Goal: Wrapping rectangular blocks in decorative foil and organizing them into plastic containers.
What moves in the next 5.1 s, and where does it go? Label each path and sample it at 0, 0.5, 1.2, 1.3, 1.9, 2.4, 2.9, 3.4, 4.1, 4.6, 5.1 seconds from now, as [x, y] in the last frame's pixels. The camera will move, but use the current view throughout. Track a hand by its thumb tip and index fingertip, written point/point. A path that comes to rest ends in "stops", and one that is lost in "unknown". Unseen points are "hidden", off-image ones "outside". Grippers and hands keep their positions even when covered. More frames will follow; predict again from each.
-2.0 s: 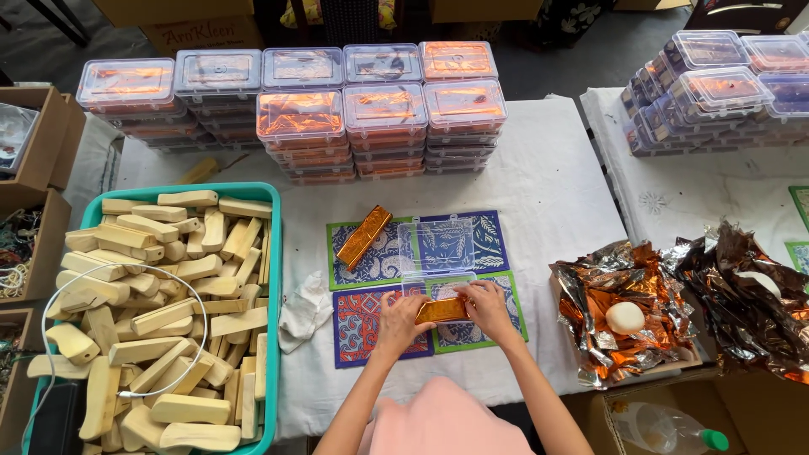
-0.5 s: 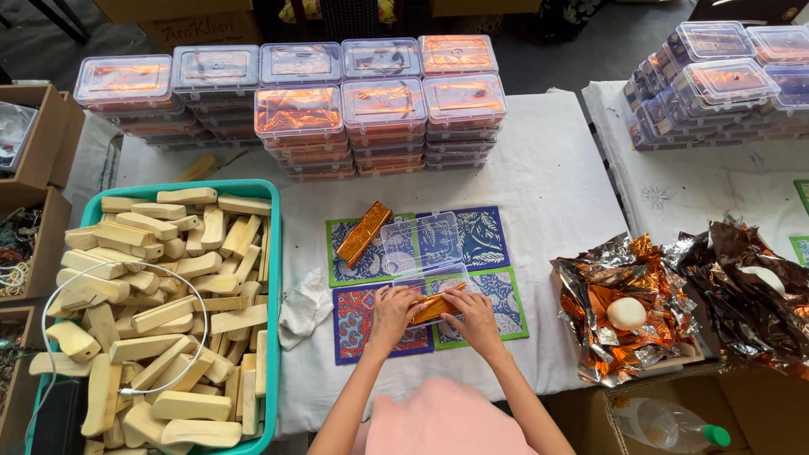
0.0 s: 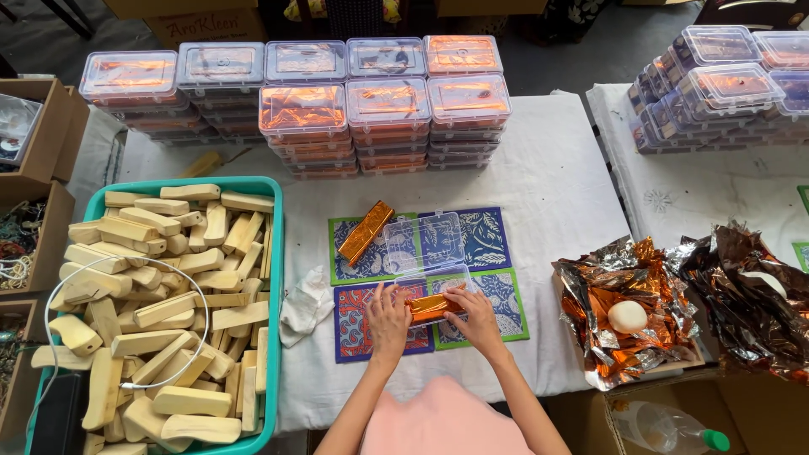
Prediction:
copper foil-wrapped block: [432, 307] [433, 307] [435, 306] [437, 306] [434, 305] [432, 298] [433, 293] [434, 288] [437, 303] stops
copper foil-wrapped block: [365, 233] [365, 233] [365, 233] [365, 233] [365, 233] [365, 233] [365, 233] [365, 233] [364, 237] [417, 281] [436, 290]
left hand: [407, 308]/[403, 296] [406, 313]/[398, 297] [396, 302]/[388, 294] [398, 307]/[391, 302] [408, 315]/[398, 309] [405, 308]/[395, 304] [395, 308]/[397, 295] [385, 279]/[382, 269] [366, 249]/[338, 239] [409, 298]/[412, 285] [425, 309]/[425, 298]
right hand: [445, 314]/[446, 293] [445, 314]/[446, 294] [441, 309]/[442, 290] [442, 309]/[443, 291] [443, 311]/[441, 292] [442, 310]/[442, 290] [441, 309]/[441, 289] [443, 309]/[442, 284] [448, 296]/[473, 262] [433, 290]/[430, 274] [453, 291]/[445, 288]

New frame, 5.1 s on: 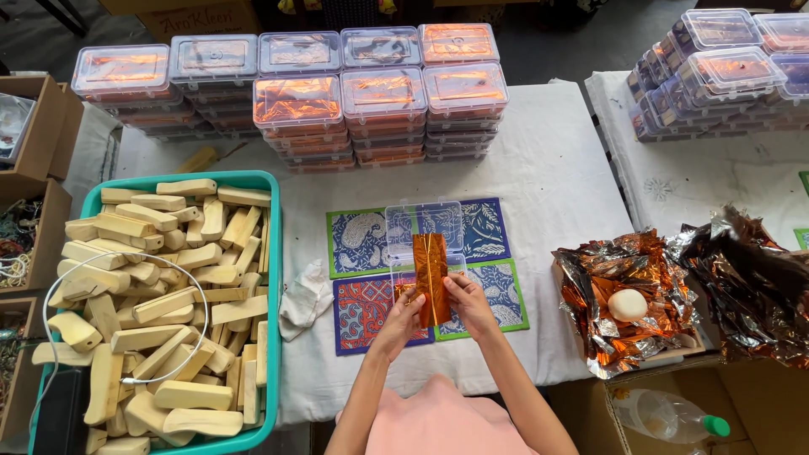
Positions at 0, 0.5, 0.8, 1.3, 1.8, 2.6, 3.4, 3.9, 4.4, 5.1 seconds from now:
copper foil-wrapped block: [403, 291] [403, 291] [403, 291] [403, 291] [403, 291] [403, 291] [403, 291] [403, 291] [403, 291] [422, 277]
left hand: [421, 298]/[421, 287] [396, 293]/[400, 285] [395, 288]/[396, 282] [399, 277]/[400, 264] [411, 295]/[400, 280] [407, 295]/[407, 285] [405, 291]/[407, 268] [405, 291]/[403, 266] [406, 295]/[402, 274] [391, 291]/[386, 280]
right hand: [448, 279]/[440, 276] [445, 264]/[442, 255] [431, 264]/[427, 257] [432, 264]/[430, 250] [457, 304]/[457, 295] [454, 288]/[460, 266] [455, 255]/[465, 233] [455, 273]/[470, 229] [475, 264]/[463, 260] [453, 278]/[458, 254]

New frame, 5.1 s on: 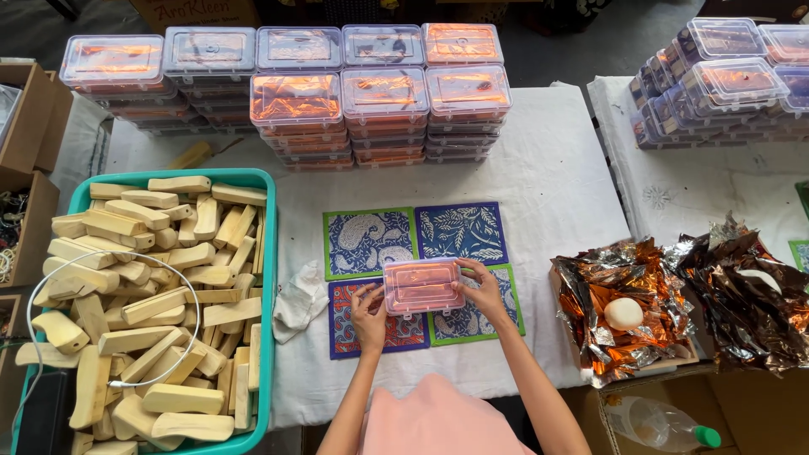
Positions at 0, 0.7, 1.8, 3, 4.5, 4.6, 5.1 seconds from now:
clear plastic container with hinged lid: [423, 286] [420, 285] [423, 273] [423, 261] [422, 263] [424, 261] [421, 267]
left hand: [388, 297]/[383, 286] [395, 302]/[382, 277] [404, 281]/[402, 256] [410, 264]/[407, 242] [406, 257]/[407, 238] [407, 259]/[408, 239] [404, 260]/[405, 247]
right hand: [451, 285]/[456, 260] [452, 293]/[449, 270] [441, 285]/[440, 257] [439, 259]/[436, 235] [438, 255]/[436, 232] [438, 253]/[437, 231] [438, 264]/[438, 243]

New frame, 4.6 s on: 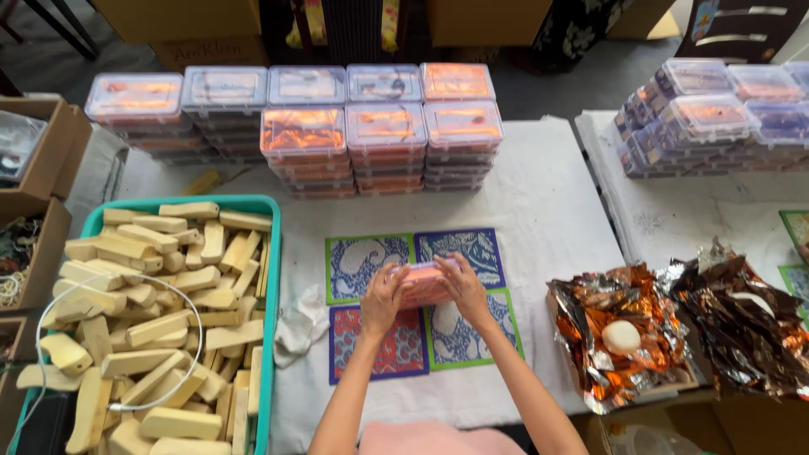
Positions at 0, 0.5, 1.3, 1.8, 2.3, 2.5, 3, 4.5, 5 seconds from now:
white wiping cloth: [301, 326] [301, 326] [301, 326] [301, 326] [301, 326] [300, 329] [336, 318] [435, 310] [435, 307]
left hand: [407, 283]/[407, 263] [404, 284]/[405, 271] [405, 303]/[399, 277] [405, 333]/[406, 311] [357, 338]/[344, 319] [324, 336]/[308, 322] [312, 318]/[307, 316] [402, 315]/[392, 298] [406, 318]/[387, 298]
right hand: [437, 277]/[436, 255] [437, 288]/[436, 267] [438, 292]/[437, 268] [445, 324]/[445, 307] [441, 347]/[450, 317] [454, 365]/[462, 333] [480, 372]/[481, 349] [453, 312]/[466, 280] [449, 306]/[473, 280]

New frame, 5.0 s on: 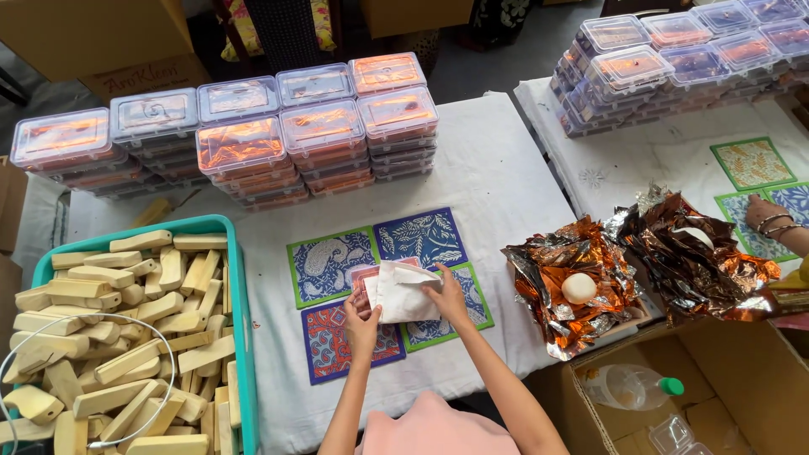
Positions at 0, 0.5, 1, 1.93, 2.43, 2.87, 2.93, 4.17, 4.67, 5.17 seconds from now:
white wiping cloth: [404, 291] [398, 283] [377, 279] [389, 275] [387, 276] [392, 280] [392, 282] [394, 275] [380, 276] [404, 263]
left hand: [380, 307]/[359, 290] [361, 309]/[343, 301] [364, 314]/[354, 308] outside/[353, 449] unknown
right hand: [420, 288]/[439, 260] [389, 304]/[383, 283] [364, 302]/[365, 273] [373, 293]/[380, 261] [371, 294]/[378, 262] [373, 298]/[379, 265] [373, 298]/[379, 266] [374, 292]/[373, 265] [364, 294]/[364, 265] [384, 285]/[393, 254]

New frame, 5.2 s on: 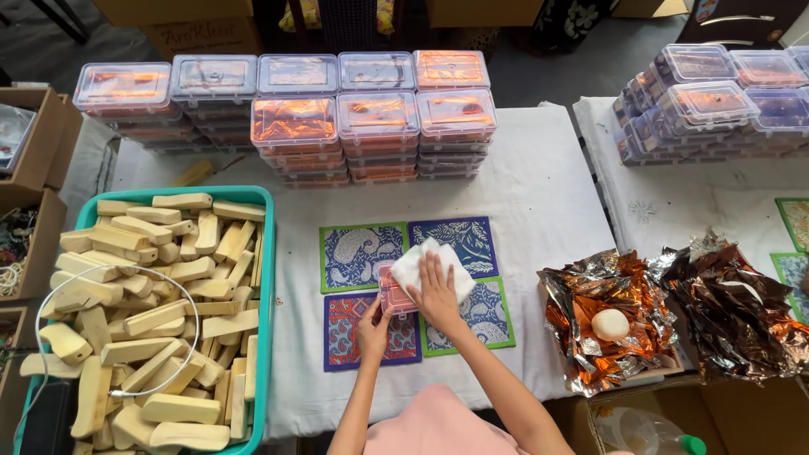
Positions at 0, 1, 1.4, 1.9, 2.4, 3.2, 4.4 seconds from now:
copper foil-wrapped block: hidden hidden [399, 297] [406, 299] [411, 297] [419, 293] [419, 293]
copper foil-wrapped block: hidden hidden [397, 277] [403, 280] [408, 278] [417, 275] [417, 275]
white wiping cloth: [432, 270] [413, 287] [441, 285] [448, 290] [425, 274] [396, 329] [290, 304]
left hand: [392, 307]/[379, 294] [383, 308]/[379, 297] [383, 309]/[377, 294] [386, 310]/[379, 295] [385, 310]/[378, 296] [367, 320]/[369, 306] [314, 330]/[304, 308]
right hand: [407, 288]/[421, 257] [394, 310]/[392, 282] [429, 298]/[433, 272] [433, 300]/[443, 276] [401, 289]/[407, 261] [405, 330]/[393, 315] [429, 325]/[453, 288]

